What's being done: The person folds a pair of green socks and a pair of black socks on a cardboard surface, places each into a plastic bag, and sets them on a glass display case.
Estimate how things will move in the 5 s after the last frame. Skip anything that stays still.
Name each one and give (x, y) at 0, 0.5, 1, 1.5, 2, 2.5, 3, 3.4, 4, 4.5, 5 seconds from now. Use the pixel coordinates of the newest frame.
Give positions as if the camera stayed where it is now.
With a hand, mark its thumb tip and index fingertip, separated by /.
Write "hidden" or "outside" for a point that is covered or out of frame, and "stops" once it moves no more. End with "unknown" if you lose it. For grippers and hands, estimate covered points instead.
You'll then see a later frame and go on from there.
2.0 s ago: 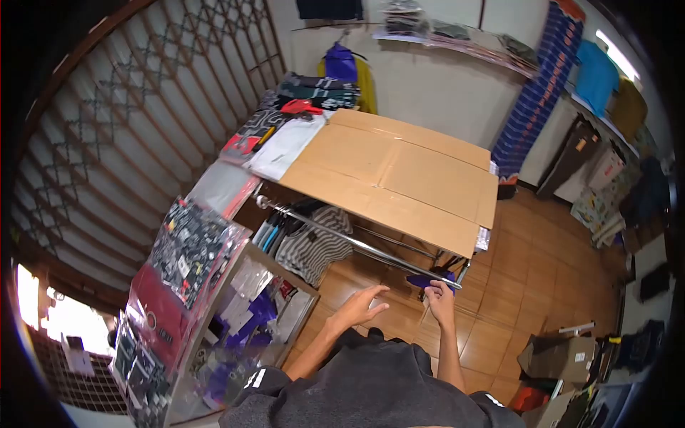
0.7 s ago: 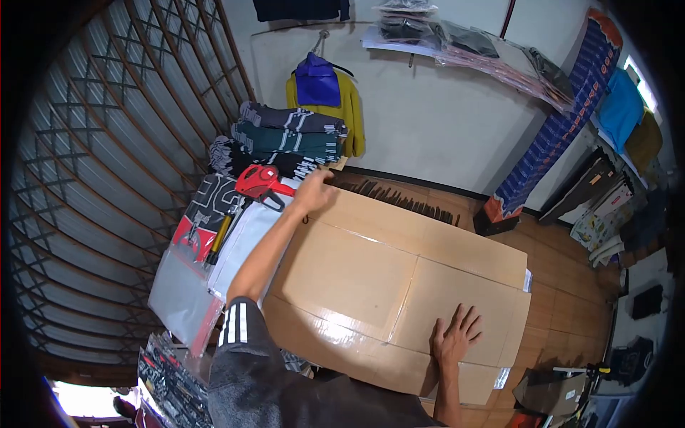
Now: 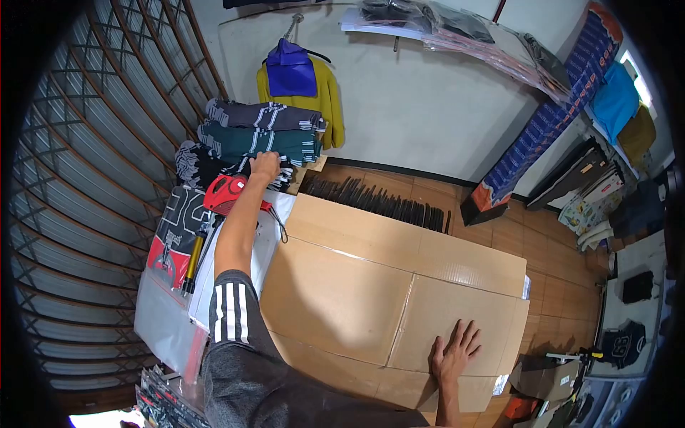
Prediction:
black and grey socks: (244, 167) (238, 164) (193, 137) (313, 335) (425, 382) (414, 365) (410, 363) (414, 365) (416, 369) (419, 370) (423, 376)
left hand: (277, 165)/(277, 159) (266, 152)/(265, 152) (181, 126)/(184, 128) (320, 342)/(319, 329) (393, 359)/(382, 341) (350, 326)/(320, 306) (333, 315)/(307, 301) (335, 317)/(310, 301) (336, 318)/(314, 302) (337, 318)/(315, 303) (391, 347)/(383, 329)
right hand: (440, 340)/(463, 322) (440, 340)/(463, 322) (440, 341)/(464, 324) (440, 346)/(462, 329) (450, 369)/(476, 350) (460, 362)/(483, 348) (471, 357)/(478, 352) (472, 363)/(479, 352) (477, 365)/(489, 352) (474, 370)/(488, 359) (476, 368)/(482, 361)

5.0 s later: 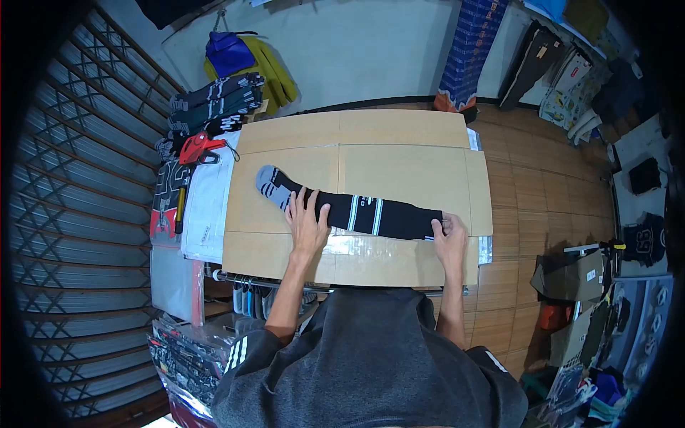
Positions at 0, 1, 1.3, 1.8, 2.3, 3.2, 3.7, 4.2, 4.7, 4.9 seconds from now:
black and grey socks: (345, 211) (343, 209) (345, 209) (339, 205) (339, 204) (325, 206) (322, 205) (312, 205) (335, 207) (339, 209)
left hand: (327, 207)/(315, 191) (319, 194)/(319, 188) (335, 198)/(334, 190) (376, 226)/(380, 201) (375, 228)/(380, 197) (340, 209)/(317, 185) (316, 199)/(293, 184) (282, 197)/(257, 192) (325, 223)/(328, 208) (330, 228)/(330, 197)
right hand: (435, 222)/(442, 215) (433, 211)/(442, 215) (436, 217)/(443, 214) (422, 221)/(438, 215) (419, 205)/(436, 198) (371, 208)/(384, 186) (357, 227)/(377, 194) (347, 228)/(357, 196) (348, 231)/(369, 191) (349, 232)/(372, 190)

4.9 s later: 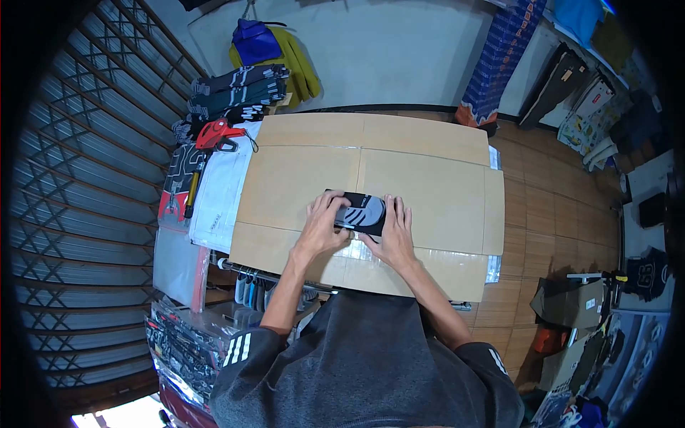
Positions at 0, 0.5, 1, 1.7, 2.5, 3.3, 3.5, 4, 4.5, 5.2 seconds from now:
left hand: (345, 232)/(349, 200) (347, 238)/(362, 193) (317, 224)/(313, 206) (315, 220)/(311, 216) (312, 219)/(308, 218) (345, 222)/(346, 211) (346, 220)/(346, 215) (315, 290)/(319, 287) (272, 355)/(277, 353) (248, 359)/(246, 364)
right hand: (363, 237)/(391, 198) (365, 238)/(374, 203) (366, 237)/(367, 209) (366, 237)/(368, 210) (367, 235)/(369, 208) (367, 235)/(368, 208) (367, 235)/(368, 208) (366, 240)/(380, 206) (347, 287)/(368, 263) (306, 366)/(300, 347)

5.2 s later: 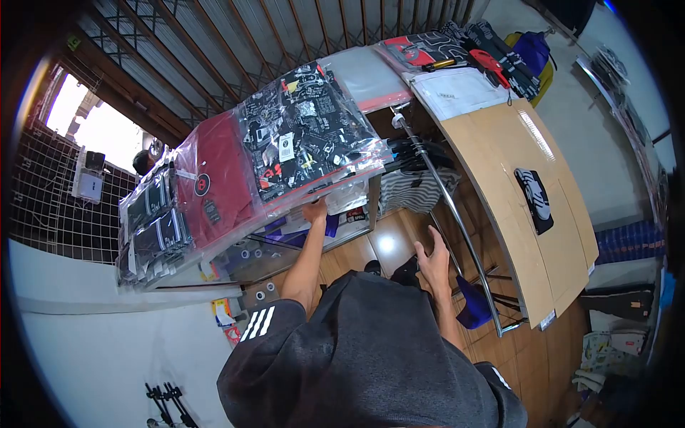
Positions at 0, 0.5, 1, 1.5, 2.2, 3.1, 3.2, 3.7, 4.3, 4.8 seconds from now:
black and grey socks: (535, 200) (535, 200) (535, 200) (535, 200) (535, 200) (535, 200) (535, 200) (549, 221) (548, 220) (531, 214)
clear plastic bag with white header: hidden (334, 203) (369, 230) (407, 230) (459, 206) (530, 149) (539, 139) (533, 149) stops
left hand: (325, 191)/(312, 193) (326, 202)/(320, 200) (381, 252)/(377, 249) (367, 218)/(368, 219) (421, 189)/(421, 195) (507, 124)/(502, 122) (513, 123)/(510, 116) (516, 178)/(526, 173) (522, 190)/(527, 179) (517, 188)/(525, 175)
right hand: (417, 243)/(431, 226) (407, 248)/(418, 232) (388, 225)/(392, 220) (439, 248)/(439, 236) (501, 233)/(497, 232) (562, 182)/(559, 180) (559, 181)/(561, 181) (549, 218)/(561, 213) (549, 221)/(563, 215) (534, 222)/(542, 204)

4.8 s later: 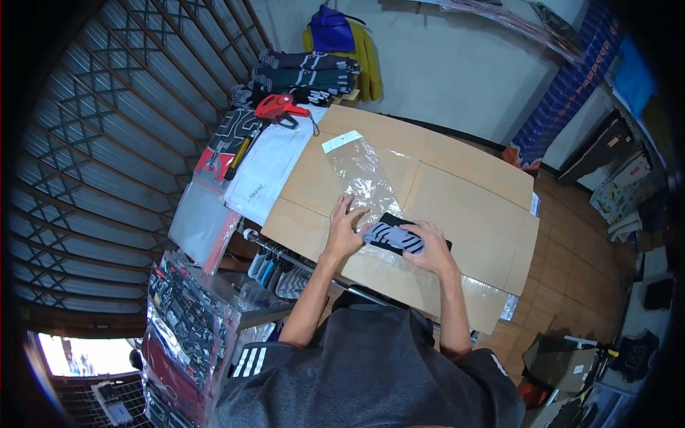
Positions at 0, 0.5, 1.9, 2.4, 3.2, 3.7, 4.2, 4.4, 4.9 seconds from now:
black and grey socks: (406, 238) (409, 239) (387, 228) (382, 220) (378, 215) (370, 200) (365, 189) (364, 186) (359, 179)
left hand: (367, 231)/(368, 209) (364, 220)/(362, 215) (359, 223)/(355, 212) stops
right hand: (407, 255)/(403, 228) (413, 256)/(402, 234) (375, 246)/(391, 216) (383, 251)/(387, 226) (376, 259)/(381, 233) (366, 244)/(373, 219) (369, 237)/(369, 211) stops

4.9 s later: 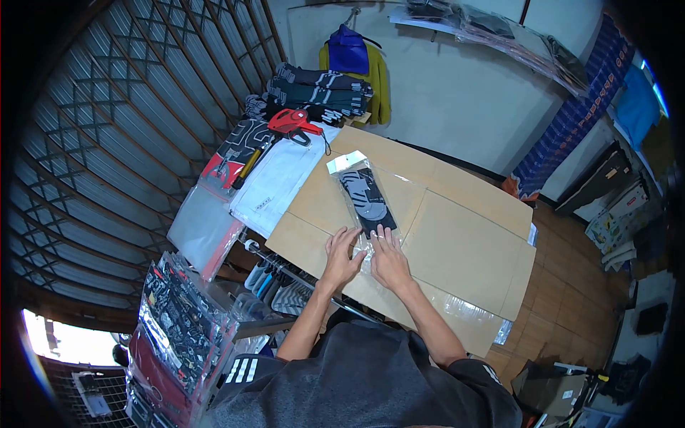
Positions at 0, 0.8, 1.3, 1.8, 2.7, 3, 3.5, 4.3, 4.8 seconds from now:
black and grey socks: (367, 201) (367, 203) (372, 205) (375, 207) (373, 209) (374, 208) (397, 237) (406, 261) (407, 261)
clear plastic bag with white header: (364, 199) (365, 201) (370, 203) (373, 204) (371, 203) (372, 204) (397, 237) (408, 269) (409, 270)
left hand: (365, 254)/(359, 229) (361, 240)/(345, 222) (357, 242)/(361, 240) (363, 249)/(364, 246) (362, 244)/(362, 239) (364, 247)/(364, 240) (379, 246)/(374, 234) (372, 236)/(369, 230) (358, 230)/(354, 228)
right hand: (375, 257)/(375, 233) (400, 229)/(407, 222) (402, 234)/(397, 231) (399, 241)/(399, 237) (401, 232)/(403, 231) (399, 241)/(398, 231) (420, 238)/(425, 231) (378, 258)/(384, 236) (378, 259)/(381, 238)

